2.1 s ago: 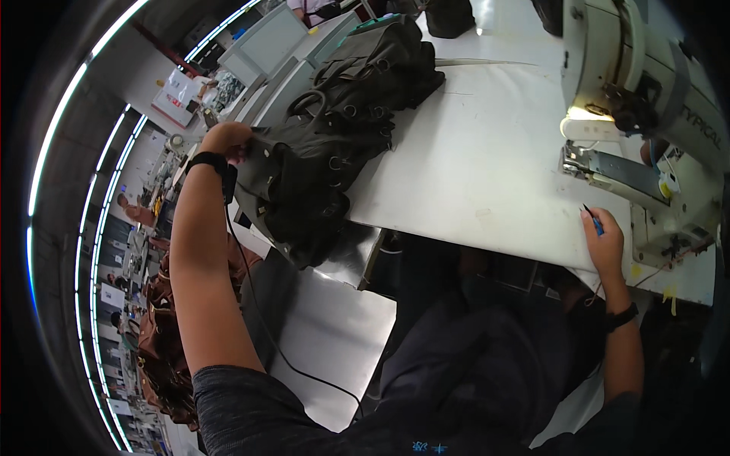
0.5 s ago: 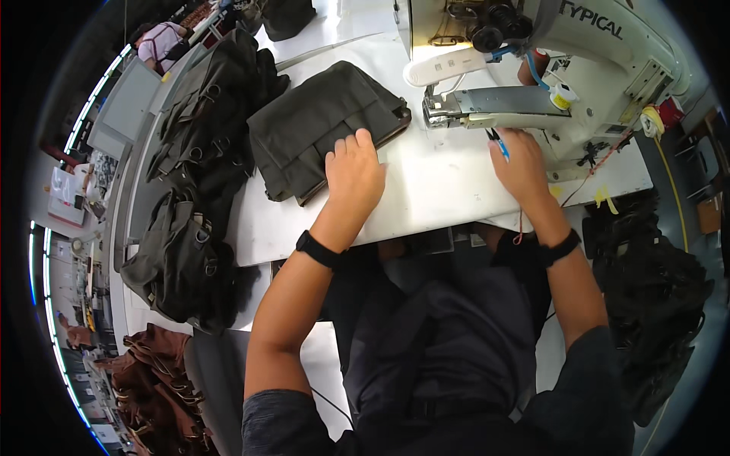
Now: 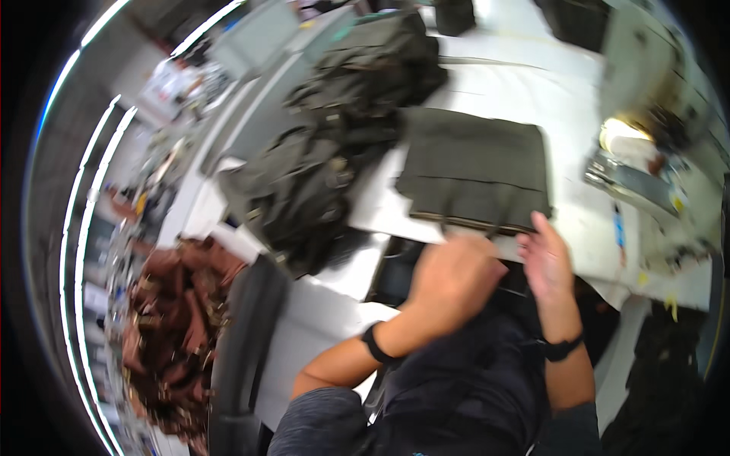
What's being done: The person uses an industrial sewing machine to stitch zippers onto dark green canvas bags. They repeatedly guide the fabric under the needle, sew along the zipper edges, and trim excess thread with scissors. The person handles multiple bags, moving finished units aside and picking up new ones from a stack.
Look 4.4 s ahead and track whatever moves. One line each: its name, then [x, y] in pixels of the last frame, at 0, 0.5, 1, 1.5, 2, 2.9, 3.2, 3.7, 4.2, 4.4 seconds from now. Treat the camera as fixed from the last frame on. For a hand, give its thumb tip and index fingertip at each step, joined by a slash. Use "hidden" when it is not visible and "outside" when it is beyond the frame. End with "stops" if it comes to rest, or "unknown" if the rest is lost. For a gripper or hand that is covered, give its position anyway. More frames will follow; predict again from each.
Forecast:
dark green canvas bag: [476, 171] [491, 173] [494, 169] [517, 169] [490, 116] [524, 108] [524, 118] [532, 131] [526, 146] [525, 141]
left hand: [499, 274]/[501, 249] [546, 194]/[554, 225] [486, 175]/[521, 170] [496, 174]/[520, 169] [506, 107]/[518, 107] [550, 90]/[558, 90] [549, 100]/[551, 99] [538, 120]/[552, 114] [558, 131]/[569, 127] [562, 132]/[581, 129]
right hand: [542, 216]/[534, 218] [574, 217]/[567, 214] [547, 234]/[552, 210] [549, 251]/[548, 236] [615, 188]/[616, 171] [592, 140]/[589, 138] [598, 144]/[596, 141] [590, 158]/[591, 157] [597, 157]/[598, 159] [590, 144]/[592, 150]

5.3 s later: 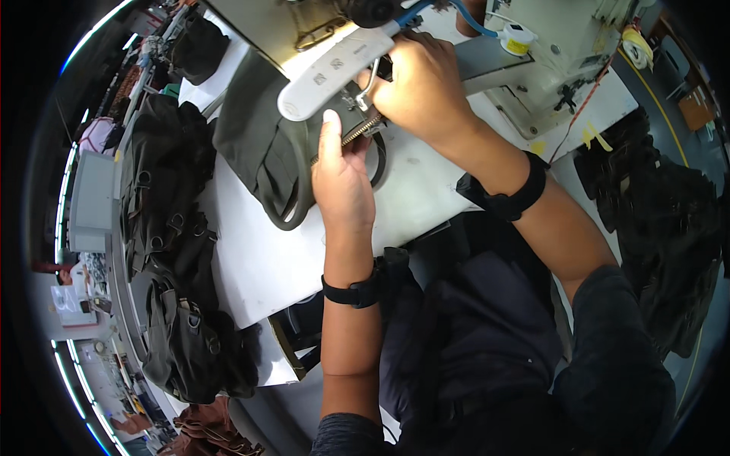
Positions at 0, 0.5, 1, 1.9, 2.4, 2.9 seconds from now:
dark green canvas bag: [277, 142] [278, 132] [278, 133] [280, 134] [285, 125] [272, 126]
left hand: [325, 115]/[343, 102] [338, 123]/[353, 118] [345, 125]/[357, 119] [365, 141]/[357, 148] [326, 139]/[300, 143] [336, 152]/[353, 129]

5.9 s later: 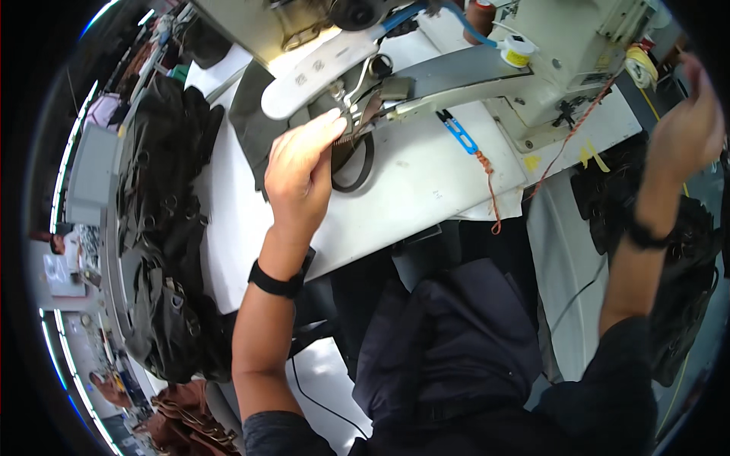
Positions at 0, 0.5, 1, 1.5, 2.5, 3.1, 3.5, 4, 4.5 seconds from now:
dark green canvas bag: [277, 128] [278, 128] [284, 127] [281, 140] [276, 143] [260, 141] [260, 130] stops

